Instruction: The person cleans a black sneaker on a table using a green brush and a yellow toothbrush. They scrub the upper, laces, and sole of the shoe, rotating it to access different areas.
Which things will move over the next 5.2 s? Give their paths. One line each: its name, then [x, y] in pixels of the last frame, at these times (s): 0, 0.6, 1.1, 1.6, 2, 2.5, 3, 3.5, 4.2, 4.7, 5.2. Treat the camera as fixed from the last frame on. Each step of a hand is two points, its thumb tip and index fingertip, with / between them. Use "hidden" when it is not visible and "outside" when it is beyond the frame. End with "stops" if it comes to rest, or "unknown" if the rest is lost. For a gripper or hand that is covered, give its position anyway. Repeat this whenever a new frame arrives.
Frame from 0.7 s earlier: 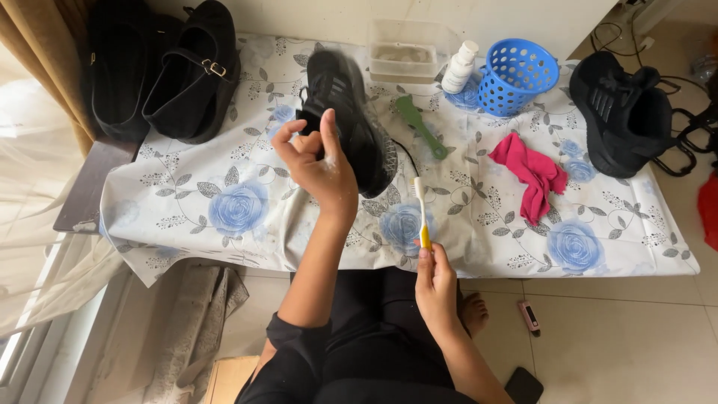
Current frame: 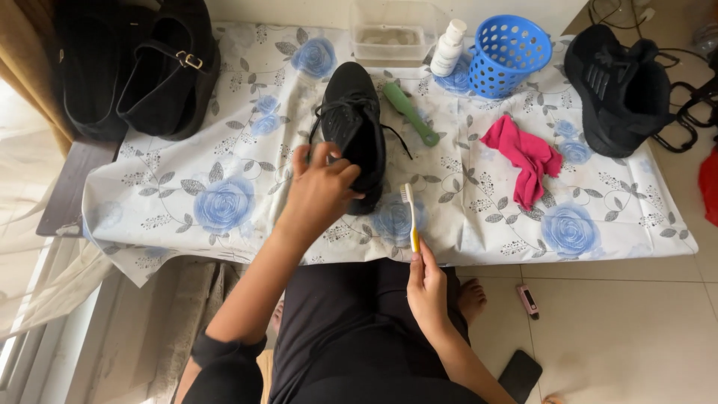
black lace-up sneaker: [352, 132] [344, 164] [336, 151] [334, 144] [333, 144] [334, 143] [336, 135] [335, 135] [334, 132] [334, 137] [334, 144]
yellow and white toothbrush: [413, 227] [444, 208] [433, 179] [406, 201] [427, 175] [416, 183] [435, 160] [412, 177] [427, 161] [415, 179] [426, 158]
left hand: [359, 199]/[352, 181] [432, 166]/[417, 155] [414, 117]/[412, 123] [410, 107]/[406, 115] [410, 104]/[407, 112] [419, 105]/[409, 111] [422, 92]/[402, 87] [421, 89]/[401, 85] [418, 89]/[399, 86] [420, 90]/[401, 88] [421, 92]/[399, 93]
right hand: [417, 259]/[418, 239] [443, 246]/[451, 218] [425, 218]/[438, 185] [402, 237]/[407, 203] [422, 215]/[432, 180] [409, 228]/[416, 192] [426, 198]/[437, 161] [406, 225]/[413, 186] [421, 201]/[428, 165] [402, 229]/[416, 188] [408, 198]/[427, 166]

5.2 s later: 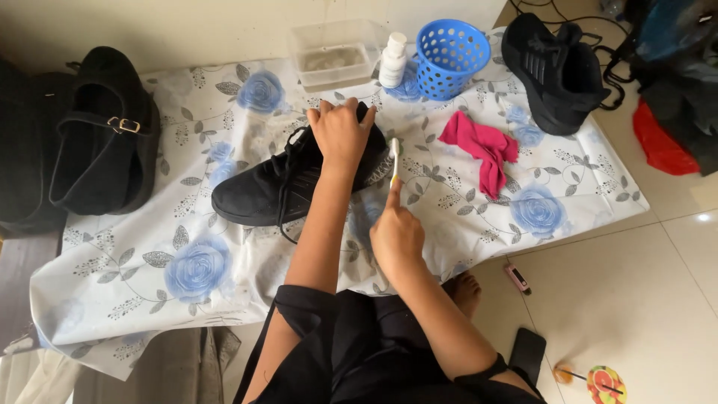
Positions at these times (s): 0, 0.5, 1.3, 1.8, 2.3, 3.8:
black lace-up sneaker: [300, 177] [301, 177] [298, 179] [304, 192] [312, 186] [314, 188]
yellow and white toothbrush: [395, 175] [380, 198] [398, 190] [410, 173] [421, 160] [412, 209]
left hand: [376, 110]/[354, 114] [376, 109]/[355, 117] [374, 111]/[354, 118] [389, 138]/[367, 151] [393, 133]/[372, 151] [395, 139]/[378, 152]
right hand: [386, 218]/[398, 183] [372, 251]/[385, 207] [399, 237]/[406, 195] [420, 185]/[403, 174] [441, 167]/[422, 157] [417, 240]/[411, 211]

